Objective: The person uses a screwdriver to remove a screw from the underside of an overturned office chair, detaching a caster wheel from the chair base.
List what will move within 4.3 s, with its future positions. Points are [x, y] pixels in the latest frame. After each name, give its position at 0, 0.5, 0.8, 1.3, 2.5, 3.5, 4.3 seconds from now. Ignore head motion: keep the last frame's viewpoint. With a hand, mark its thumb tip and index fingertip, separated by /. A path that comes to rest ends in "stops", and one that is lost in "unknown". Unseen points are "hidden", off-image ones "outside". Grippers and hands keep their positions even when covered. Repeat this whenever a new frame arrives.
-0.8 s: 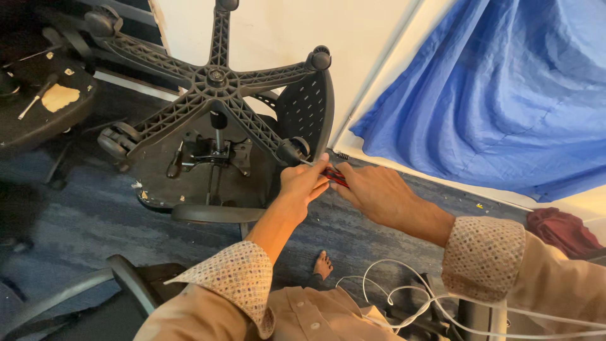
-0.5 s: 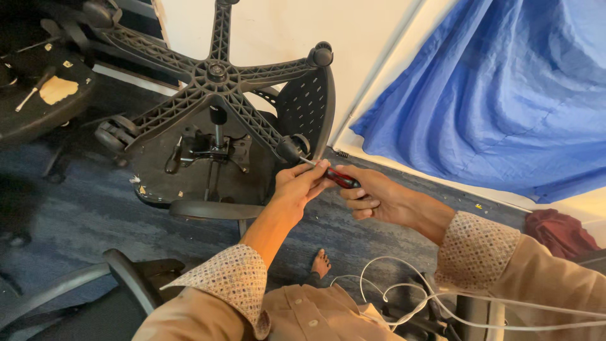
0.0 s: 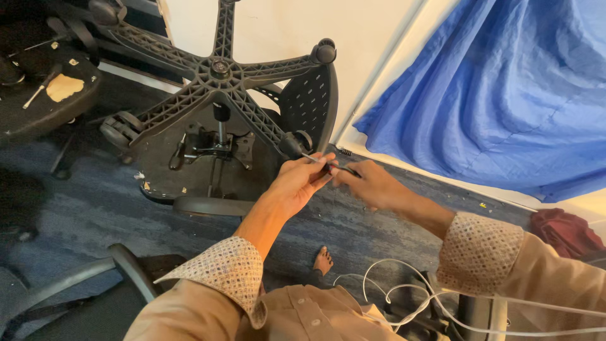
red and black screwdriver: [335, 168] [327, 171] [328, 172] [327, 172] [325, 176] [322, 181] [328, 179]
left hand: [320, 158]/[325, 156] [323, 156]/[318, 170] [317, 160]/[322, 161] [316, 160]/[321, 165] [317, 166]/[314, 174] [305, 168]/[311, 166] [298, 170]/[285, 177]
right hand: [337, 172]/[342, 191] [329, 186]/[346, 175] [333, 164]/[328, 186] [325, 182]/[341, 178] [323, 188]/[334, 171] [327, 172]/[323, 196] [333, 168]/[319, 195]

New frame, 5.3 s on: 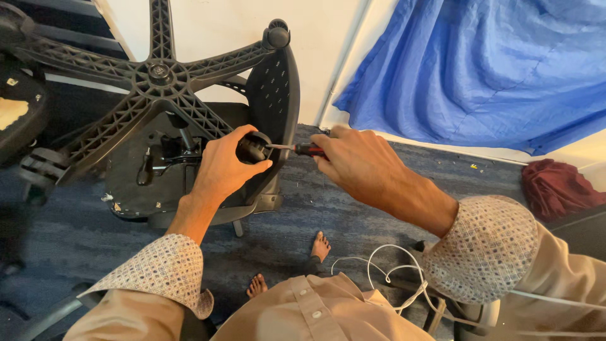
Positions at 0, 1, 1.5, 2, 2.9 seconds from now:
red and black screwdriver: [305, 150] [291, 158] [287, 162] [291, 167] [291, 158]
black caster wheel: [254, 148] [250, 154] [247, 159] [251, 157] [253, 151]
left hand: [269, 164]/[257, 133] [267, 172]/[260, 147] [265, 172]/[258, 155] [267, 169]/[260, 155] [267, 160]/[261, 146]
right hand: [318, 159]/[321, 149] [290, 166]/[299, 156] [300, 180]/[294, 157] [298, 163]/[291, 182] [302, 174]/[303, 148]

